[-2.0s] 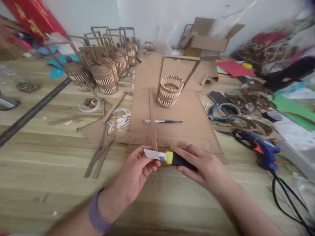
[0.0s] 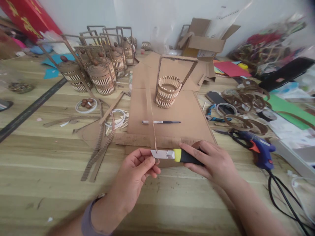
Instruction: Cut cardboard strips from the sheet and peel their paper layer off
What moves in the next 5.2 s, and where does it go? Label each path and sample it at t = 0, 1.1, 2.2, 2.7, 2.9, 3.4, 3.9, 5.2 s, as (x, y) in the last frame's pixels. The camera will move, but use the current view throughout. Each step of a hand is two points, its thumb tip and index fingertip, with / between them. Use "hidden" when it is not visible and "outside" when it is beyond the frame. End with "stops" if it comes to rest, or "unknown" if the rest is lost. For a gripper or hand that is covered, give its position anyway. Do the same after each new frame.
black and yellow utility knife: (178, 155) (172, 156) (171, 158) (176, 154) (180, 150) (173, 153) (187, 138) (201, 164)
long cardboard strip: (151, 119) (151, 130) (154, 132) (157, 132) (156, 133) (155, 134) (153, 134) (162, 138)
left hand: (160, 157)/(155, 156) (163, 161)/(159, 160) (161, 161)/(158, 161) (163, 164)/(157, 165) (163, 163)/(156, 165) (164, 164)/(156, 166) (163, 166)/(155, 168) (173, 178)/(164, 182)
right hand: (186, 162)/(179, 145) (179, 163)/(172, 146) (180, 165)/(172, 148) (184, 161)/(176, 145) (187, 157)/(179, 141) (182, 161)/(174, 144) (193, 146)/(187, 133) (172, 149)/(169, 144)

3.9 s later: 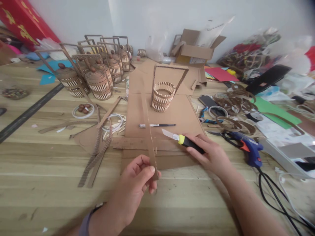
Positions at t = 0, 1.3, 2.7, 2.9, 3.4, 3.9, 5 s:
black and yellow utility knife: (182, 140) (193, 165) stops
long cardboard strip: (149, 137) (158, 141) (140, 134) (139, 135) (138, 132) (137, 131) (150, 135)
left hand: (159, 168)/(152, 170) (169, 179)/(161, 183) (161, 166)/(157, 168) (158, 163)/(155, 164) (158, 162)/(155, 163) (157, 161)/(155, 162) (159, 171)/(162, 174)
right hand: (187, 147)/(182, 135) (167, 150)/(165, 146) (166, 162)/(161, 164) (165, 171)/(159, 171) (163, 170)/(158, 172) (164, 171)/(158, 174) (167, 166)/(165, 172)

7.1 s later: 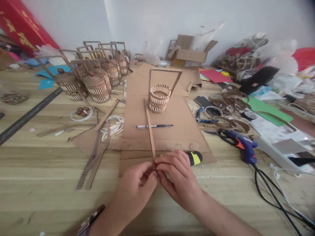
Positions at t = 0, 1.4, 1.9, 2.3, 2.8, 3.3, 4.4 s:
left hand: (156, 172)/(157, 181) (154, 169)/(162, 165) (157, 168)/(163, 166) (158, 164)/(164, 165) (158, 169)/(165, 174) (158, 167)/(165, 171) (157, 167)/(164, 169)
right hand: (161, 168)/(157, 172) (157, 169)/(151, 173) (161, 167)/(158, 174) (157, 169)/(150, 166) (162, 167)/(156, 169) (160, 169)/(154, 172) (161, 166)/(155, 168)

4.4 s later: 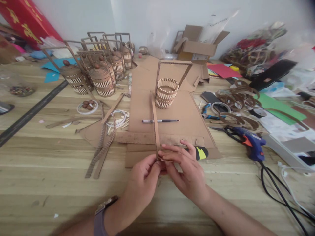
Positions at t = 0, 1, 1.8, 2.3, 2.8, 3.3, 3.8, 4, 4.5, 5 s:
long cardboard strip: (157, 131) (157, 132) (157, 134) (159, 139) (156, 137) (157, 136) (158, 140) (159, 143) stops
left hand: (164, 159)/(171, 162) (166, 157)/(172, 160) (166, 157)/(172, 159) (168, 162)/(176, 165) (167, 157)/(170, 162) (164, 162)/(166, 167) (166, 158)/(168, 169) (166, 161)/(169, 172) (169, 158)/(171, 166) (169, 158)/(172, 165)

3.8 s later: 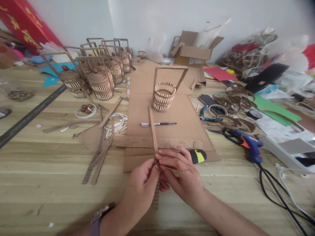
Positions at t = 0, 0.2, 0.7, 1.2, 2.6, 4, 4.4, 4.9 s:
long cardboard strip: (156, 144) (157, 146) (156, 148) (157, 149) (159, 155) (161, 156) stops
left hand: (164, 163)/(166, 174) (164, 165)/(167, 177) (167, 162)/(169, 170) (166, 162)/(169, 169) (167, 163)/(171, 168) (167, 165)/(172, 173) (167, 163)/(171, 168) (169, 168)/(170, 176)
right hand: (164, 164)/(159, 164) (166, 162)/(161, 163) (164, 163)/(159, 161) (167, 162)/(161, 162) (171, 162)/(166, 164) (171, 161)/(164, 159) (170, 166)/(167, 167) (173, 163)/(168, 163)

